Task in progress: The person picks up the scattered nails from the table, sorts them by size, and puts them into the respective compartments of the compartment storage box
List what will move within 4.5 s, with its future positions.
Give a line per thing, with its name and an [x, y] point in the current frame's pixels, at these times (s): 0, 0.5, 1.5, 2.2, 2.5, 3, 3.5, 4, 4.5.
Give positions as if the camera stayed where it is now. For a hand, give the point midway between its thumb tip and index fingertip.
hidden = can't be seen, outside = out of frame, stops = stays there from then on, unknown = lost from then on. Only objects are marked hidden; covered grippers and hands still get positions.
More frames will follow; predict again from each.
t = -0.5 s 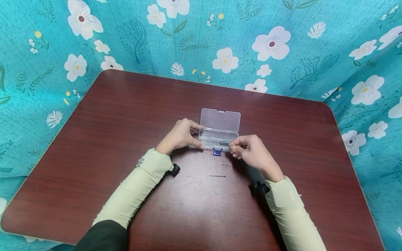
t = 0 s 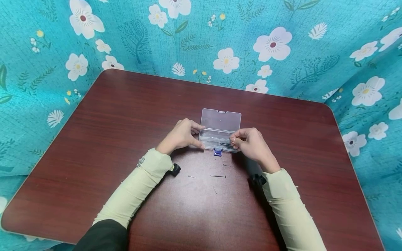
long metal nail: [218, 176] [218, 176] [218, 176] [218, 176] [218, 176] [218, 176] [219, 175] [219, 161] [221, 148]
right hand: [234, 140] [234, 136] [234, 140] [232, 157] [229, 165] [227, 177] [230, 178] [229, 165] [232, 151]

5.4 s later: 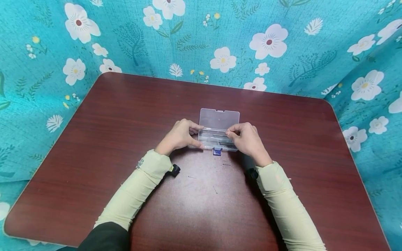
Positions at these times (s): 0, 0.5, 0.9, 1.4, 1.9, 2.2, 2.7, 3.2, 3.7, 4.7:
short thin nail: [225, 165] [225, 165] [225, 165] [225, 165] [224, 165] [220, 156] [213, 142] stops
right hand: [230, 134] [231, 136] [231, 151] [231, 166] [232, 165] [227, 157] [220, 142] [216, 140] [219, 144] [218, 189]

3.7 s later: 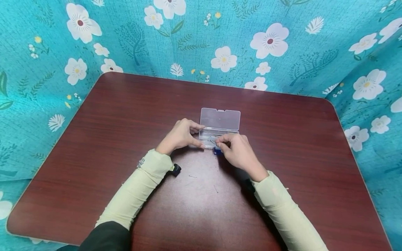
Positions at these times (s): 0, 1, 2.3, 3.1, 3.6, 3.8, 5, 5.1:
short thin nail: [217, 189] [217, 189] [217, 187] [216, 186] [218, 181] [218, 171] [214, 141] [213, 142]
right hand: [220, 143] [219, 188] [224, 187] [221, 186] [225, 180] [224, 172] [219, 141] [218, 141]

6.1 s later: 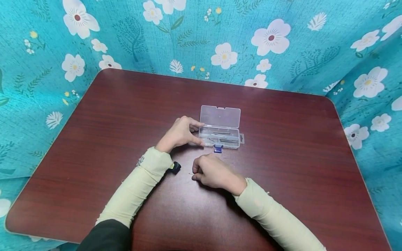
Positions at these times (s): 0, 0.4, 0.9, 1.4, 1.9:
short thin nail: [191, 174] [192, 172] [193, 169] [202, 149] [208, 138]
right hand: [197, 177] [201, 176] [198, 170] [208, 150] [212, 138]

